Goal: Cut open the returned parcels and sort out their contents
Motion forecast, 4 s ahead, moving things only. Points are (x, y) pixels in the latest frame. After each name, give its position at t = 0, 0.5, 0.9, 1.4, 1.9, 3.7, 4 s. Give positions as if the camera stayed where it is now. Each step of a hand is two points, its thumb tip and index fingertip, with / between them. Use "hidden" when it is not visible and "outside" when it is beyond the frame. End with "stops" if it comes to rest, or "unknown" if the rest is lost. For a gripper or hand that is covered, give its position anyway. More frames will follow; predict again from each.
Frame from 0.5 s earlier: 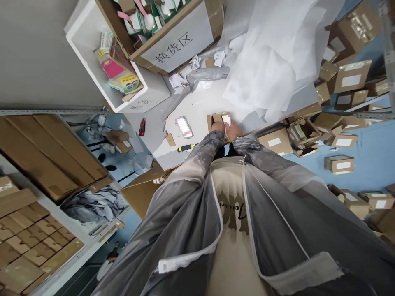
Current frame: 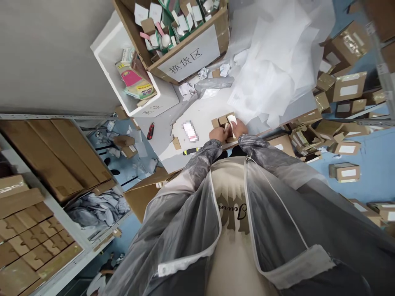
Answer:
small brown cardboard box: (225, 126) (211, 135) (211, 135) hidden hidden hidden hidden
peach-colored paperback book: hidden (212, 130) (142, 152) (78, 218) (73, 235) (126, 169) (138, 150)
left hand: (228, 129)/(223, 134) (202, 148)/(205, 139) (138, 179)/(156, 154) (60, 238)/(97, 191) (52, 257)/(86, 210) (140, 193)/(132, 154) (125, 152)/(139, 134)
right hand: (231, 122)/(233, 120) (213, 120)/(206, 122) (136, 171)/(149, 129) (50, 270)/(85, 188) (55, 275)/(87, 204) unknown

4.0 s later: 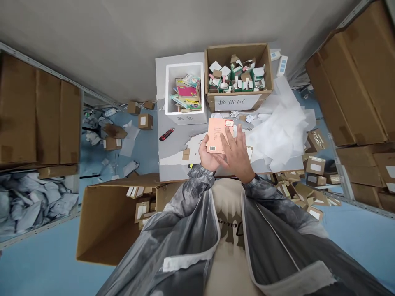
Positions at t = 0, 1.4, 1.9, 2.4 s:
small brown cardboard box: hidden (236, 129) (303, 114) outside
peach-colored paperback book: (220, 136) (189, 78) stops
left hand: (208, 133)/(221, 126) (224, 130)/(223, 128) (256, 80)/(285, 70) outside
right hand: (212, 154)/(217, 133) (237, 134)/(236, 144) (377, 172)/outside outside

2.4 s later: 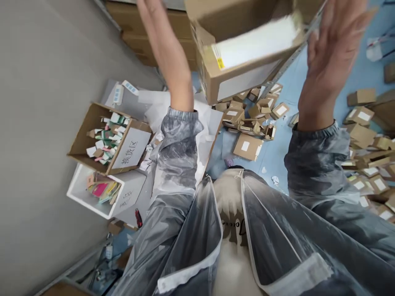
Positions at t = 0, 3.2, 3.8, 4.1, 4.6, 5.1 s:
long cardboard parcel with white label: hidden outside outside (130, 231) (168, 186) (171, 185)
yellow and black utility knife: (179, 210) (179, 210) (179, 210) (179, 210) (184, 203) (177, 182)
right hand: (380, 10)/outside outside outside (130, 219)/(138, 207) (167, 182)/(172, 175) (171, 181)/(176, 176)

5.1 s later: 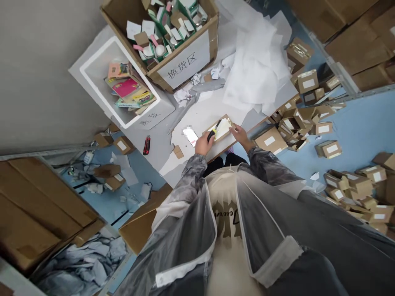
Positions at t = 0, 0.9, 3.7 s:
long cardboard parcel with white label: (220, 130) (218, 132) (211, 147)
yellow and black utility knife: (213, 132) (193, 147) (201, 160)
left hand: (212, 137)/(211, 135) (195, 151)/(193, 150) (196, 169)/(198, 166)
right hand: (227, 126)/(228, 124) (228, 126)/(231, 126) (219, 142)/(222, 137)

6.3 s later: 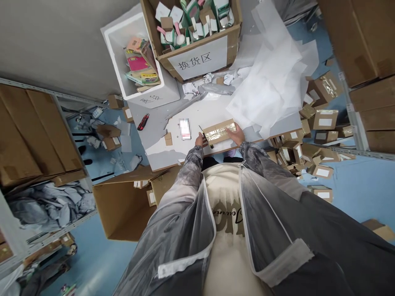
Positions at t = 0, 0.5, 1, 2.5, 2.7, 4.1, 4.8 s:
left hand: (201, 130)/(206, 134) (227, 131)/(222, 122) (222, 125)/(217, 125) (208, 136)/(209, 130) (210, 134)/(212, 133) (217, 141)/(214, 127) (214, 143)/(216, 134)

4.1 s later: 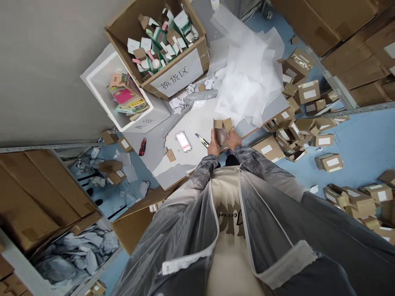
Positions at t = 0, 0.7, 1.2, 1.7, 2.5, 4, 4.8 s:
long cardboard parcel with white label: (223, 133) (221, 136) (213, 133) (215, 136) (220, 135) (229, 131) (224, 130)
white foam wrapping sheet: (221, 136) (220, 139) hidden hidden (220, 135) (230, 130) (219, 134)
right hand: (226, 135)/(231, 127) (224, 139)/(226, 126) (217, 141)/(224, 130) (220, 140)/(223, 128) (214, 128)/(218, 125) (223, 136)/(224, 138) (211, 129)/(216, 134)

